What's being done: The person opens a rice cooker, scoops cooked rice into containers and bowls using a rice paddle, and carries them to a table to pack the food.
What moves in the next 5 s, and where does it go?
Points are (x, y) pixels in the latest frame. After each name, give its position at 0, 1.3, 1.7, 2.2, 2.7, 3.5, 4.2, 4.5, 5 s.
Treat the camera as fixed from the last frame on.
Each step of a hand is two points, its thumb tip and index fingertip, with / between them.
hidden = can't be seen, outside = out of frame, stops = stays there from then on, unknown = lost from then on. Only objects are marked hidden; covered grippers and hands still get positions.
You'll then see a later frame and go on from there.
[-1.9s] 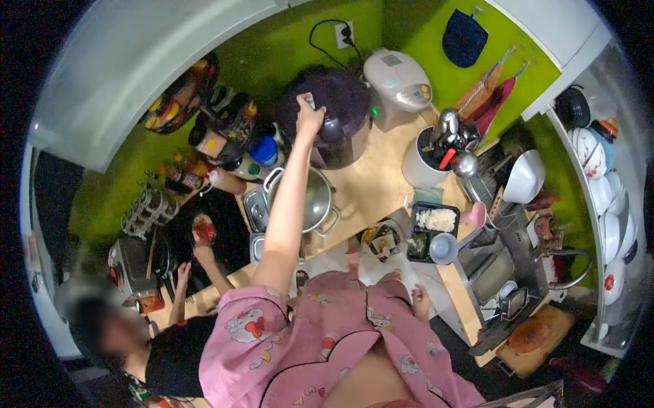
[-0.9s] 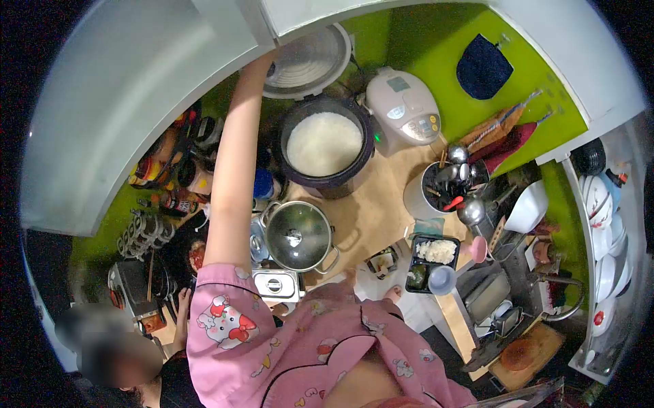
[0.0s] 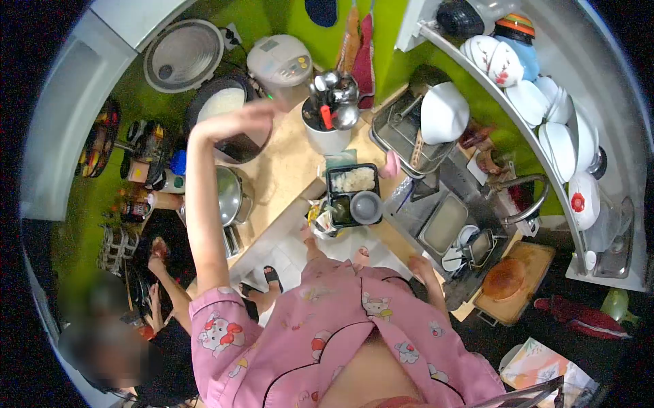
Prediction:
pink rice paddle: (390, 165) (380, 191) (415, 187) (394, 177) (247, 85) (208, 84) (197, 99) (202, 110) (200, 106)
black compartment meal tray: (353, 194) (353, 194) (340, 201) (302, 231) (247, 218) (194, 210) (186, 218) stops
clear plastic cup: (366, 207) (366, 207) (386, 194) (367, 178) (363, 177) (354, 177) stops
left hand: (240, 83)/(236, 61) (356, 223)/(360, 225) (341, 223)/(338, 220) (293, 253)/(288, 249) (242, 244)/(240, 240) (187, 233)/(186, 231) (184, 242)/(183, 241) stops
right hand: (413, 258)/(406, 256) (373, 210)/(383, 204) (394, 203)/(398, 207) (373, 186)/(379, 189) (253, 105)/(264, 93) (215, 85)/(220, 82) (203, 98)/(211, 90) (215, 103)/(213, 101) (213, 102)/(214, 97)

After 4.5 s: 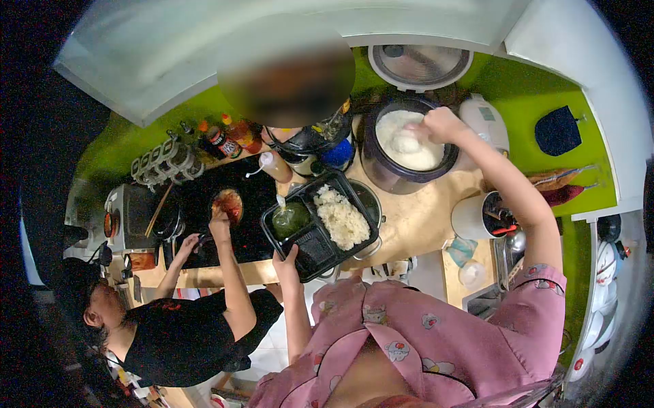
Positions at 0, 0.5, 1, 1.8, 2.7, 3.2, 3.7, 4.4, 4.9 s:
pink rice paddle: (412, 130) (409, 121) (425, 128) (426, 133) (417, 113) (424, 132) (405, 124) (399, 140) (391, 133)
black compartment meal tray: (320, 224) (318, 225) (322, 216) (322, 220) (309, 228) (299, 261) (296, 283) (305, 286) (295, 285)
left hand: (293, 245)/(290, 242) (290, 246)/(284, 240) (294, 236)/(289, 230) (292, 238)/(288, 232) (285, 250)/(277, 242) (282, 278)/(274, 271) (284, 297)/(273, 291) (291, 300)/(282, 292) (283, 300)/(273, 293)
right hand: (426, 133)/(422, 127) (421, 128)/(422, 122) (420, 127)/(436, 136) (433, 143)/(437, 134) (422, 126)/(425, 114) (439, 135)/(434, 132) (404, 129)/(411, 121) (405, 144)/(398, 139) (403, 132)/(403, 130)

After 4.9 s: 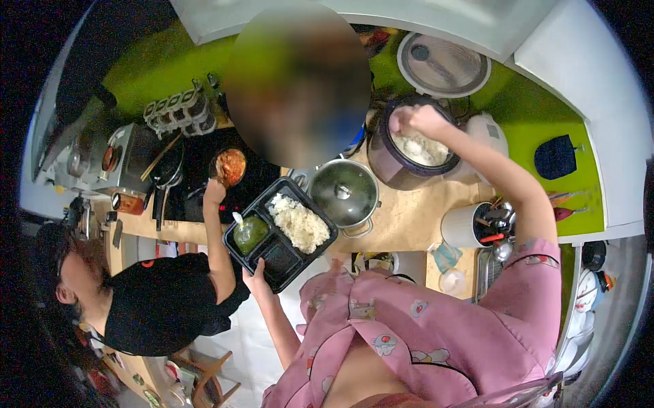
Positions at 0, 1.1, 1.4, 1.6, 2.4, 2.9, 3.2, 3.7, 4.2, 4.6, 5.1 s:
pink rice paddle: (400, 120) (428, 121) (415, 150) (418, 137) (423, 147) (406, 146) (410, 136) (432, 138) (436, 130) (422, 138) (437, 136)
black compartment meal tray: (280, 234) (303, 196) (307, 195) (303, 194) (292, 202) (298, 207) (296, 204) (296, 203) (303, 198) (301, 197) (308, 192)
left hand: (260, 258)/(251, 249) (277, 214)/(273, 207) (280, 209)/(275, 202) (276, 210)/(271, 203) (264, 219)/(253, 210) (269, 220)/(264, 211) (267, 220)/(258, 209) (266, 220)/(258, 211) (272, 211)/(267, 204) (270, 210)/(266, 204) (278, 203)/(274, 196)
right hand: (410, 121)/(411, 120) (428, 127)/(433, 121) (425, 160)/(425, 152) (424, 146)/(425, 134) (438, 152)/(429, 140) (414, 149)/(419, 145) (421, 144)/(419, 135) (426, 140)/(437, 149) (437, 141)/(440, 141) (432, 147)/(436, 144) (439, 150)/(440, 141)

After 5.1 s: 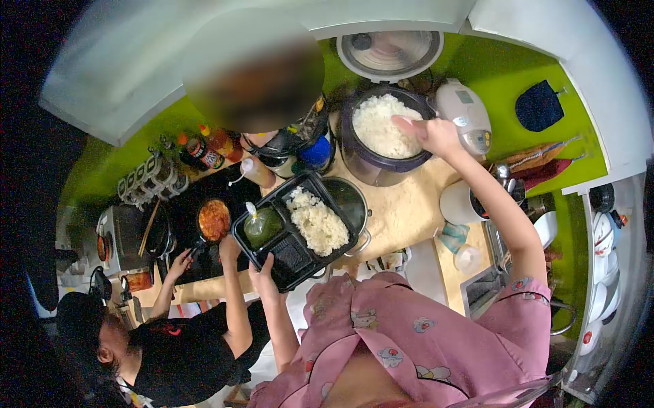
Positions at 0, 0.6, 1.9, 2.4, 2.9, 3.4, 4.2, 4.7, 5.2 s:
pink rice paddle: (409, 125) (382, 135) (416, 149) (418, 151) (409, 146) (422, 106) (410, 154) (418, 158) (394, 145)
black compartment meal tray: (294, 231) (304, 225) (371, 164) (368, 165) (371, 161) (363, 168) stops
left hand: (269, 252)/(263, 245) (277, 247)/(270, 241) (352, 179)/(346, 173) (349, 181)/(341, 175) (351, 179)/(338, 170) (339, 184)/(331, 179) stops
right hand: (415, 140)/(414, 129) (382, 137)/(383, 142) (423, 169)/(423, 151) (430, 179)/(432, 156) (422, 164)/(419, 153) (433, 125)/(436, 105) (422, 181)/(423, 159) (422, 183)/(426, 161) (404, 168)/(403, 147)

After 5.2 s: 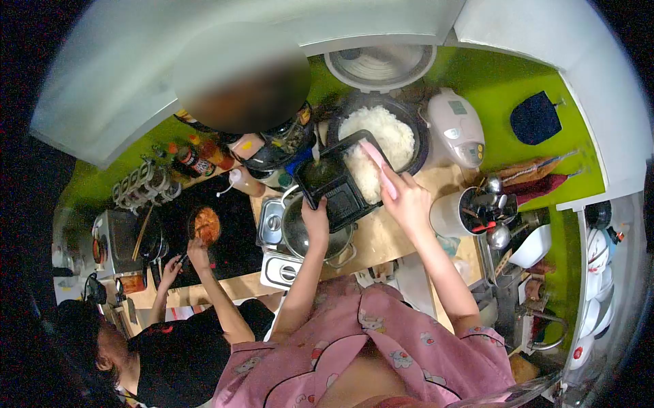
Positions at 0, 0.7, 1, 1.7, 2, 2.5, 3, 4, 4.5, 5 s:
pink rice paddle: (377, 162) (358, 162) (360, 140) (370, 168) (402, 192) (483, 296) (504, 328) (497, 340) (497, 354) (492, 367)
black compartment meal tray: (345, 181) (346, 179) (345, 178) (356, 188) (378, 207) (402, 240) (393, 236) stops
clear plastic cup: (457, 272) (457, 272) (457, 272) (457, 272) (457, 272) (457, 272) (457, 272) (490, 350) (485, 350) (459, 277)
left hand: (321, 197)/(315, 191) (320, 194)/(314, 186) (320, 193)/(313, 184) (329, 202)/(321, 195) (352, 219)/(344, 208) (383, 248)/(378, 242) (445, 281)/(443, 267) (483, 363)/(503, 338) (483, 362)/(490, 335) (460, 291)/(469, 262)
right hand: (387, 185)/(387, 164) (382, 185)/(371, 165) (379, 154)/(367, 143) (387, 178)/(378, 171) (419, 204)/(410, 194) (477, 317)/(489, 302) (492, 345)/(508, 336) (486, 350)/(481, 339) (482, 366)/(481, 350) (483, 374)/(480, 359)

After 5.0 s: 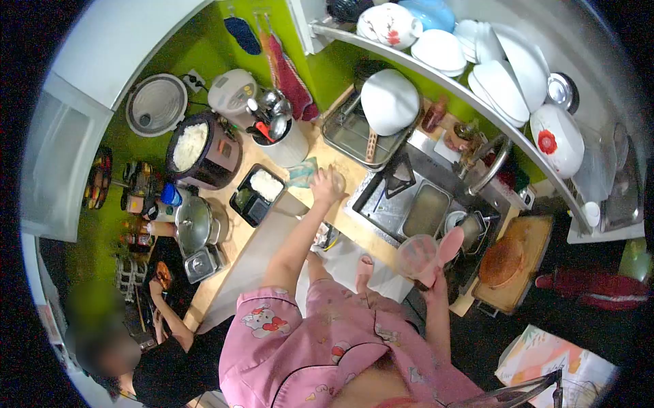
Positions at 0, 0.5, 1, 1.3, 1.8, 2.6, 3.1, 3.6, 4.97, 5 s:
pink rice paddle: (448, 249) (368, 219) (347, 179) (358, 174) (378, 216) (395, 199) (363, 178) (268, 176) (187, 154) (187, 153)
clear plastic cup: (330, 184) (322, 183) (324, 180) (330, 178) (355, 240) (285, 260) (255, 250) (178, 209) (151, 196) (151, 195)
clear plastic cup: (418, 255) (338, 235) (310, 212) (317, 204) (317, 197) stops
clear plastic cup: hidden hidden hidden hidden hidden (365, 213) (332, 177) (321, 171) stops
left hand: (345, 194)/(327, 164) (327, 236)/(336, 234) (294, 213)/(291, 213) (304, 207)/(299, 204) (344, 240)/(348, 227) (265, 257)/(274, 245) (259, 260)/(241, 253) (185, 217)/(167, 210) (163, 204)/(144, 199) (163, 203)/(144, 197)
right hand: (433, 264)/(423, 249) (353, 243)/(354, 227) (334, 188)/(341, 186) (342, 187)/(350, 185) (369, 229)/(371, 228) (385, 221)/(389, 219) (343, 185)/(349, 186) (266, 192)/(271, 185) (183, 156)/(188, 156) (183, 156)/(188, 156)

